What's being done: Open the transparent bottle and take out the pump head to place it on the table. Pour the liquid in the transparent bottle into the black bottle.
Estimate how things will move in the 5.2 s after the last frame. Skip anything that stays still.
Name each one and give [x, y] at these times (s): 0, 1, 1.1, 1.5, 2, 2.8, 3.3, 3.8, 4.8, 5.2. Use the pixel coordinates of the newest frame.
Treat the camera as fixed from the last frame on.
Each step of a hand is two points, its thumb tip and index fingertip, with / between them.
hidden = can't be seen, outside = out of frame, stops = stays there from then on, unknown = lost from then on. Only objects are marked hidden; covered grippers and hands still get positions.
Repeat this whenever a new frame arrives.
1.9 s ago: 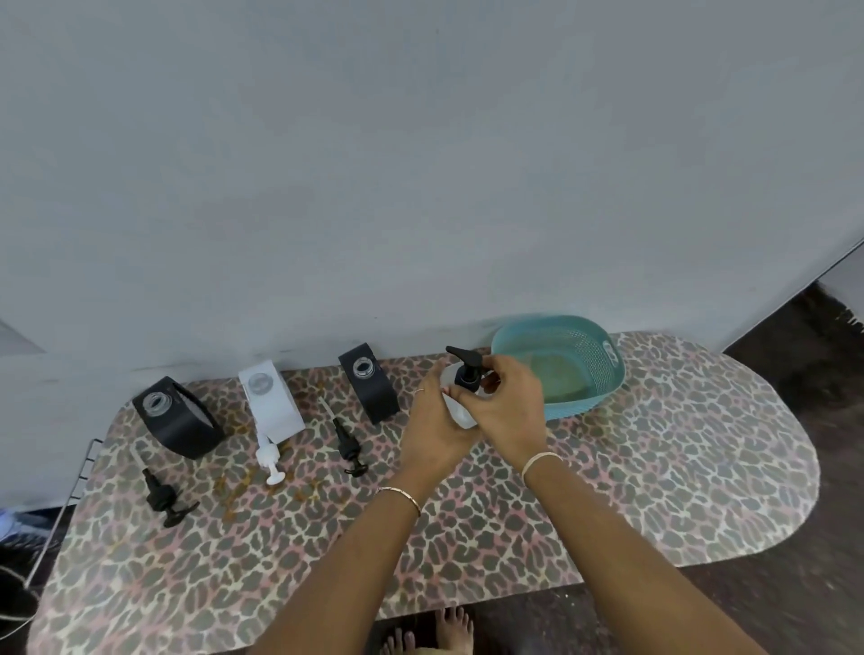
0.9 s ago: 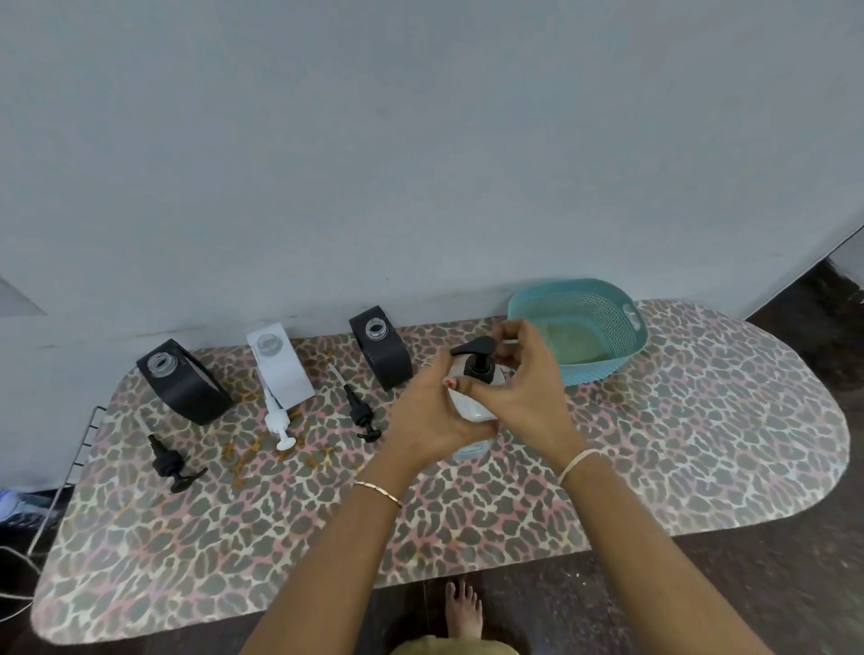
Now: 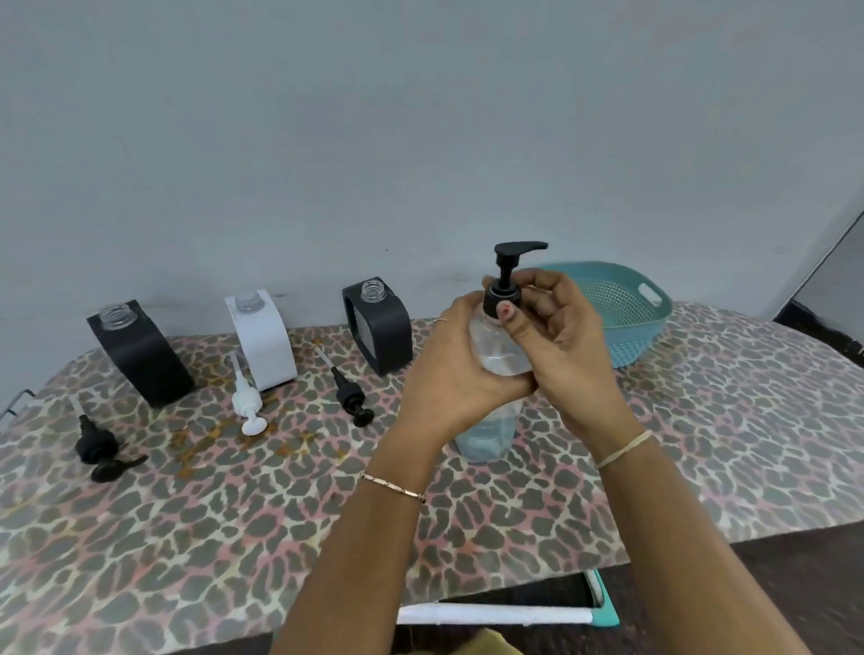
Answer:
transparent plastic bottle: [494, 382] [493, 404] [493, 404] [494, 402] [495, 401] stops
black pump head with long tube: [504, 289] [537, 350] [544, 355] [539, 336] [548, 333] outside outside [702, 388] [615, 426] [612, 446]
left hand: [546, 373]/[501, 297] [556, 382]/[503, 314] [558, 379]/[512, 313] [542, 386]/[505, 315] [541, 387]/[499, 307] [557, 396]/[500, 303] [546, 388]/[497, 301] [554, 391]/[494, 301] stops
right hand: [496, 307]/[509, 280] [487, 311]/[516, 265] [474, 313]/[500, 265] [504, 301]/[506, 285] [494, 297]/[502, 277] [760, 48]/[725, 41] [828, 171]/[814, 175] [640, 342]/[659, 341] [591, 410]/[600, 389] [553, 412]/[593, 338]

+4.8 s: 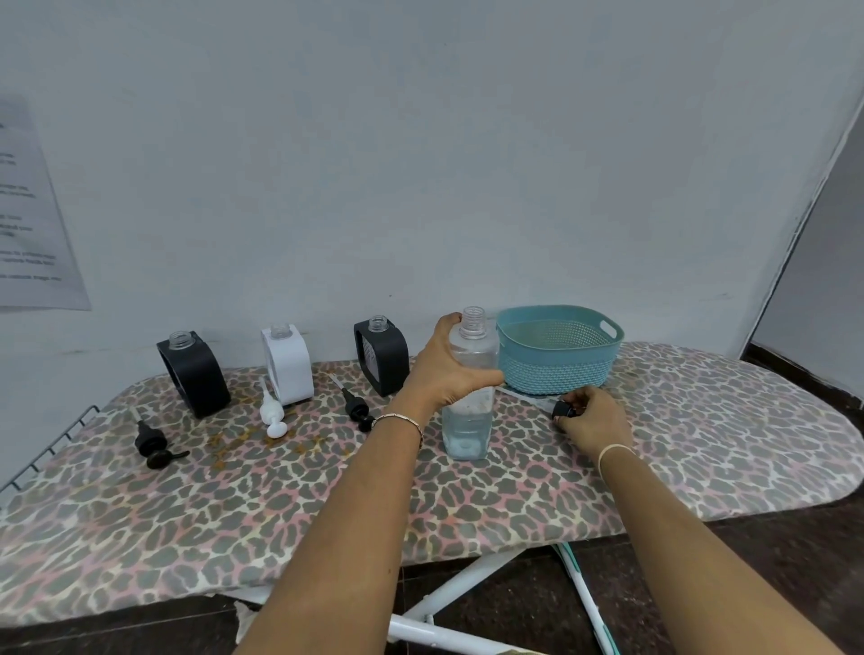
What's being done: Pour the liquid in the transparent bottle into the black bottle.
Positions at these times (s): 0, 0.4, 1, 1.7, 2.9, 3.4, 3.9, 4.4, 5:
transparent plastic bottle: [470, 389] [469, 389] [467, 384] [482, 365] [482, 368] [487, 360] [495, 361] [495, 359] [495, 350]
black pump head with long tube: [562, 408] [482, 390] stops
black square bottle: [382, 357] [382, 357] [382, 357] [384, 350] [409, 381] stops
left hand: [509, 379]/[473, 321] [510, 378]/[471, 319] [494, 364]/[444, 321] [405, 353]/[363, 333] [433, 392]/[399, 346] [434, 384]/[401, 348] [428, 386]/[402, 347] [427, 389]/[406, 359] [427, 390]/[405, 361]
right hand: [559, 420]/[566, 402] [523, 415]/[553, 355] [430, 387]/[476, 350] [450, 362]/[503, 342] [449, 366]/[502, 345] [474, 378]/[493, 329] [490, 377]/[479, 320] [493, 373]/[471, 321] [499, 363]/[471, 312]

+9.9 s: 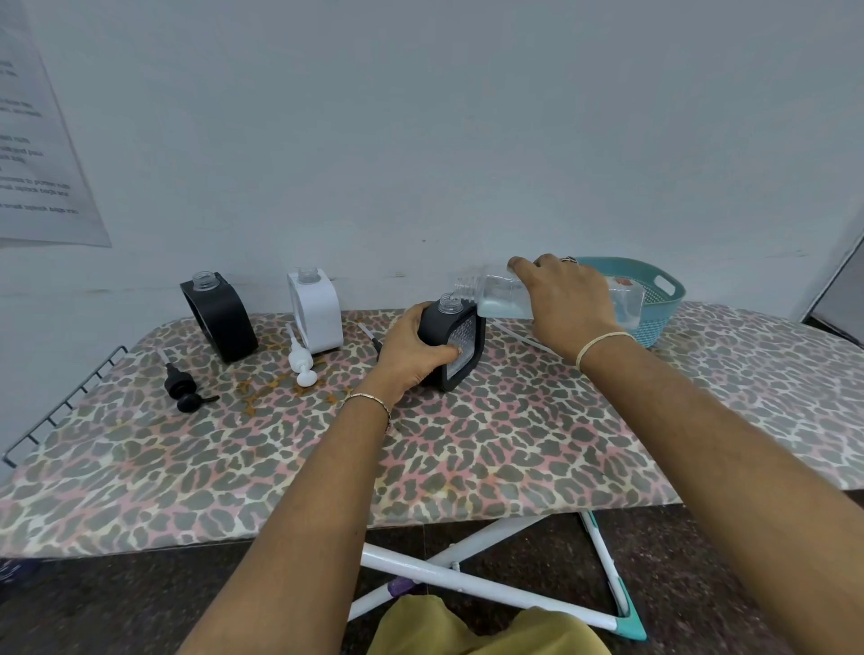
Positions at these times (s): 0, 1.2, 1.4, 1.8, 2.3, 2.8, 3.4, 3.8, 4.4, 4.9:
left hand: [458, 353]/[440, 308] [459, 352]/[442, 309] [458, 354]/[442, 310] [458, 353]/[441, 310] [458, 353]/[441, 310] [458, 352]/[443, 310] [462, 348]/[443, 309] [466, 331]/[444, 309] [464, 337]/[445, 311] [461, 336]/[442, 310]

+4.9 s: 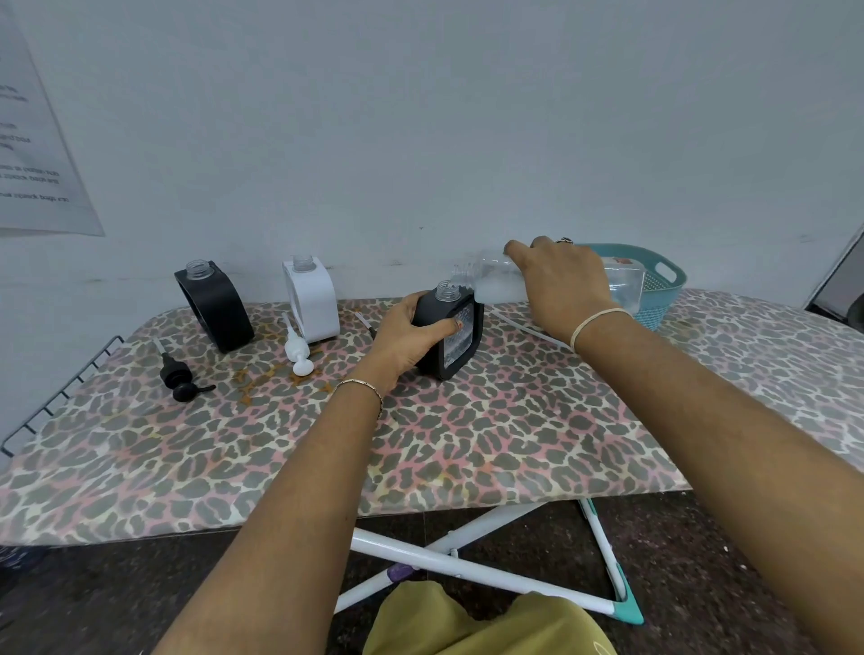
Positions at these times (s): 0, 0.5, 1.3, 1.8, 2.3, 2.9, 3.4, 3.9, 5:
transparent plastic bottle: [548, 280] [549, 279] [549, 279] [549, 279] [549, 283] [539, 301] [547, 293] [545, 300] [542, 303]
left hand: [458, 324]/[439, 298] [458, 324]/[439, 297] [458, 323]/[441, 297] [458, 324]/[439, 297] [458, 325]/[439, 298] [456, 325]/[438, 298] [455, 326]/[446, 302] [454, 326]/[441, 302] [395, 302]/[382, 290]
right hand: [549, 281]/[519, 247] [547, 278]/[518, 246] [550, 278]/[518, 246] [549, 277]/[516, 246] [550, 280]/[517, 247] [548, 313]/[526, 270] [516, 288]/[563, 263] [508, 296]/[558, 274] [414, 379]/[476, 337]

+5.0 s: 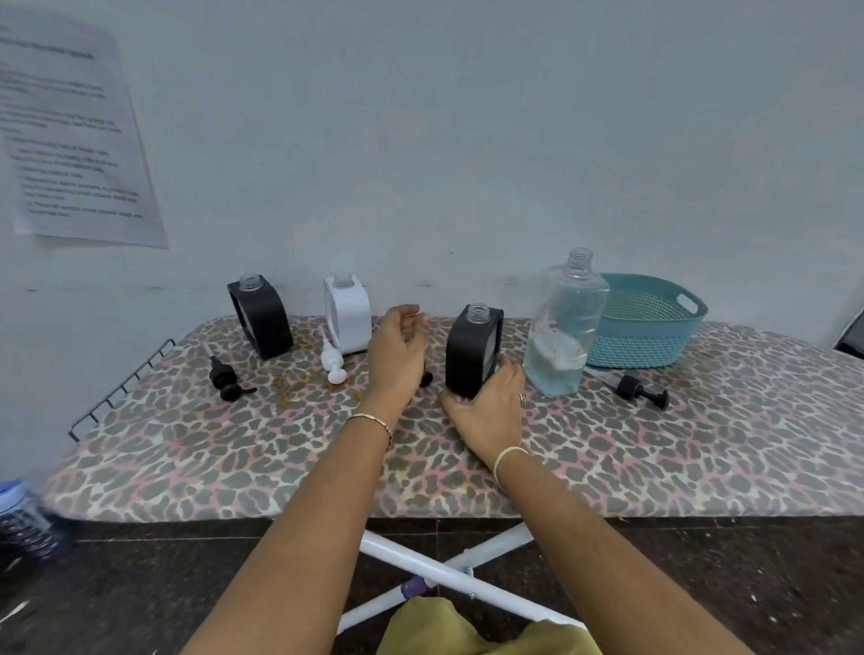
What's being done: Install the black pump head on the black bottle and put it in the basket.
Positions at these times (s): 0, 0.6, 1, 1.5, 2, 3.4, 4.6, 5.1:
black pump head with short tube: [425, 377] [419, 367] [415, 322] [436, 228] [479, 283] [478, 298] stops
left hand: [428, 319]/[415, 308] [398, 364]/[432, 344] [412, 330]/[414, 305] [439, 224]/[436, 220] [484, 290]/[477, 277] [493, 312]/[473, 292] [507, 303]/[453, 272] [506, 303]/[467, 294]

